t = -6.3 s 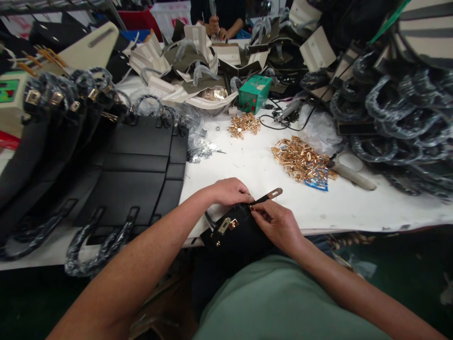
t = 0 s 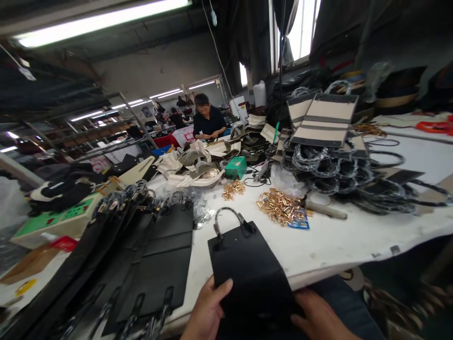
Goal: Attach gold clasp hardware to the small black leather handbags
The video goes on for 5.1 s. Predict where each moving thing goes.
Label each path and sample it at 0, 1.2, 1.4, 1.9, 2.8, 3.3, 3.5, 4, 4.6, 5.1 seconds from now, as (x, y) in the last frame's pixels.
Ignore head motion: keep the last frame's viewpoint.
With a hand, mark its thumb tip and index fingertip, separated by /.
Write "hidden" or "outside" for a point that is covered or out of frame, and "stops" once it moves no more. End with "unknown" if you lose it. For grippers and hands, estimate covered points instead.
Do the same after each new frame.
small black leather handbag with wrapped handles: (251, 281) (254, 264) (251, 263) (249, 276) (242, 279) (240, 282) (239, 283) (238, 284) (241, 287) (242, 287)
gold metal clasp: hidden hidden (243, 215) (242, 245) (231, 260) (229, 259) stops
left hand: (232, 280)/(235, 268) (235, 248)/(232, 245) (233, 247)/(228, 250) (225, 257)/(223, 251) (219, 262)/(221, 257) (218, 266)/(221, 259) (219, 268)/(220, 260) (217, 265)/(222, 257) (220, 268)/(222, 262) (220, 270)/(223, 260)
right hand: (300, 319)/(283, 301) (254, 193)/(255, 194) (247, 208)/(245, 213) (243, 237)/(240, 243) (230, 264)/(233, 260) (227, 264)/(230, 261) (226, 265)/(227, 263) (227, 263)/(230, 259) (227, 265)/(227, 263) (226, 266)/(225, 266)

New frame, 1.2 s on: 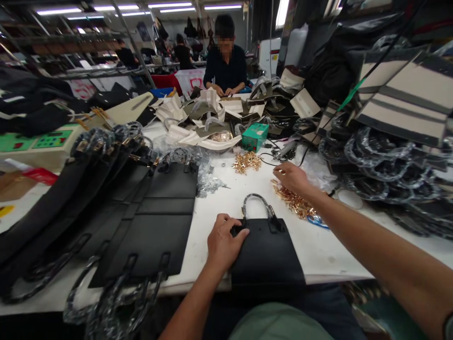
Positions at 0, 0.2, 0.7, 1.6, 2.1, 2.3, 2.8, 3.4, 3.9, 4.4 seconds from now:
small black leather handbag with wrapped handles: (265, 253) (264, 253) (257, 264) (253, 271) (251, 274) (250, 274) (249, 276) (251, 277) (252, 278) (255, 275)
gold metal clasp: hidden (265, 199) (259, 233) (240, 244) (238, 243) (237, 244) (238, 243) (236, 244) (234, 244) (231, 247)
left hand: (245, 230)/(241, 226) (244, 230)/(237, 231) (232, 238)/(230, 230) (228, 247)/(228, 237) (227, 251)/(227, 239) (227, 252)/(227, 241) (226, 249)/(230, 239) (227, 251)/(228, 242) (227, 252)/(230, 241) (225, 251)/(226, 240)
right hand: (276, 173)/(274, 174) (274, 193)/(267, 197) (263, 226)/(254, 229) (240, 249)/(241, 243) (237, 249)/(238, 244) (235, 249)/(235, 247) (237, 249)/(238, 242) (235, 250)/(235, 246) (234, 250)/(233, 249) (231, 247)/(233, 247)

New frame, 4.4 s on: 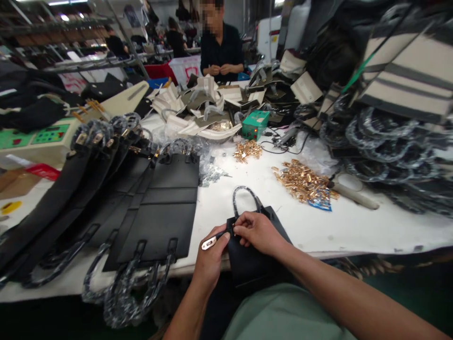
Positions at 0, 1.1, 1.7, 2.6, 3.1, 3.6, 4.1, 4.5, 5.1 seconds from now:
small black leather handbag with wrapped handles: (258, 253) (263, 246) (256, 249) (264, 245) (262, 246) (261, 245) (259, 245) (261, 248) (261, 253)
gold metal clasp: (234, 230) hidden hidden hidden hidden (236, 235) (237, 235) (241, 241) (240, 249)
gold metal clasp: hidden (273, 165) (261, 205) (280, 224) (276, 214) (277, 213) (272, 214) (273, 217) (273, 218)
left hand: (229, 233)/(229, 224) (241, 222)/(238, 218) (239, 227)/(236, 223) (242, 225)/(238, 221) (244, 226)/(239, 220) (228, 210)/(241, 216) (246, 208)/(257, 210) (256, 225)/(267, 213) (252, 232)/(262, 215)
right hand: (234, 230)/(236, 230) (274, 167)/(274, 167) (264, 210)/(264, 212) (282, 226)/(282, 228) (278, 217)/(278, 217) (278, 217)/(273, 211) (275, 219)/(270, 214) (276, 221)/(272, 217) (273, 224)/(270, 219)

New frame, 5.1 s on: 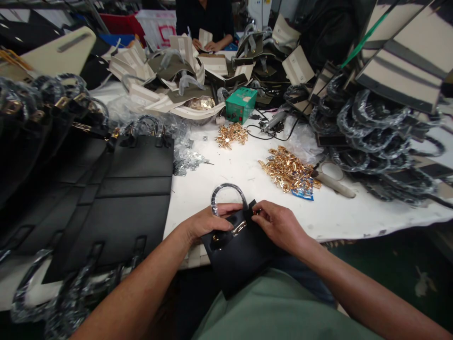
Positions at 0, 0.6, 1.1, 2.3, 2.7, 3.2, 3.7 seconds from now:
small black leather handbag with wrapped handles: (241, 250) (241, 251) (243, 246) (242, 237) (240, 226) (242, 225) (244, 240)
gold metal clasp: (217, 248) (215, 249) (212, 244) (213, 207) (213, 210) hidden hidden
gold metal clasp: (255, 212) (255, 210) (253, 211) (256, 201) (253, 202) (258, 205) (247, 206)
small gold pin: hidden hidden hidden hidden hidden (239, 143) (226, 194)
left hand: (231, 230)/(243, 209) (229, 227)/(242, 209) (220, 203)/(235, 203) (215, 197)/(234, 206) (206, 197)/(217, 198) (210, 200)/(215, 192) (222, 202)/(218, 188)
right hand: (255, 218)/(252, 213) (258, 214)/(254, 206) (254, 216)/(256, 212) (259, 183)/(259, 175) (240, 147)/(241, 143) (242, 147)/(240, 147) (227, 188)/(229, 189)

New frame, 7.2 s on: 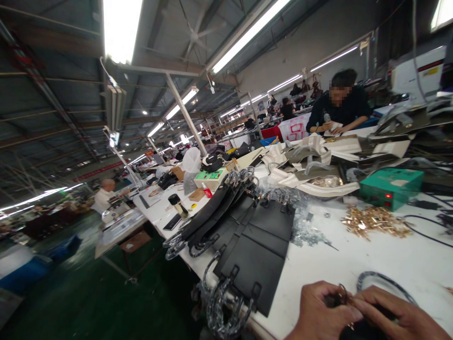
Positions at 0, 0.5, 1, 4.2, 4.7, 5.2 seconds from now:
small black leather handbag with wrapped handles: (368, 329) (364, 329) (366, 331) outside outside outside
gold metal clasp: hidden hidden hidden (365, 325) (352, 310) (353, 312)
left hand: (368, 319)/(353, 305) (359, 319)/(349, 306) (358, 316)/(348, 307) (340, 292)/(373, 325) (349, 295)/(392, 329) (349, 294)/(390, 328)

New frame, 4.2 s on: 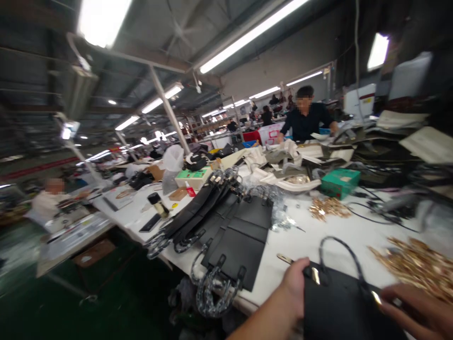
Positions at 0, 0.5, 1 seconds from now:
small black leather handbag with wrapped handles: (343, 307) (345, 321) (342, 320)
gold metal clasp: (316, 276) (308, 266) (309, 268)
left hand: (301, 257)/(321, 274) (307, 256)/(331, 272) (306, 256)/(330, 272)

